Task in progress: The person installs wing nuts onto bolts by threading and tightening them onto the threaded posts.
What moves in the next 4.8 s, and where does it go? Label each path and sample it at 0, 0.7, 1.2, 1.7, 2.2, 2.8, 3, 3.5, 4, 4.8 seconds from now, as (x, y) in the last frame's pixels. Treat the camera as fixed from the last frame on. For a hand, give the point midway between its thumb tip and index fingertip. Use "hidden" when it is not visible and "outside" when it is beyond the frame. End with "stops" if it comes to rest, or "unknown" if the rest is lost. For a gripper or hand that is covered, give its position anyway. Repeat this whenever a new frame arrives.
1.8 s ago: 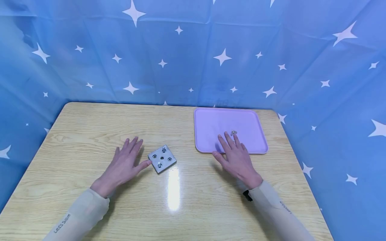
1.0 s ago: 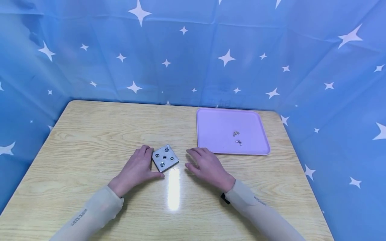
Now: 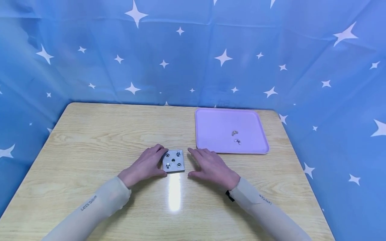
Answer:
square metal plate with bolts: (173, 161) (180, 164) (181, 164) stops
small metal wing nut: (238, 141) (238, 141) (238, 141) (238, 141) (238, 141) (238, 141) (236, 142) (224, 145) (209, 149) (194, 153)
left hand: (171, 162) (179, 165) (180, 166) (181, 166) (181, 166) (181, 166) (181, 167) stops
right hand: (193, 162) (193, 165) (196, 163) (239, 138) (242, 141) (244, 141) (242, 143) (229, 145) (213, 148) (199, 154)

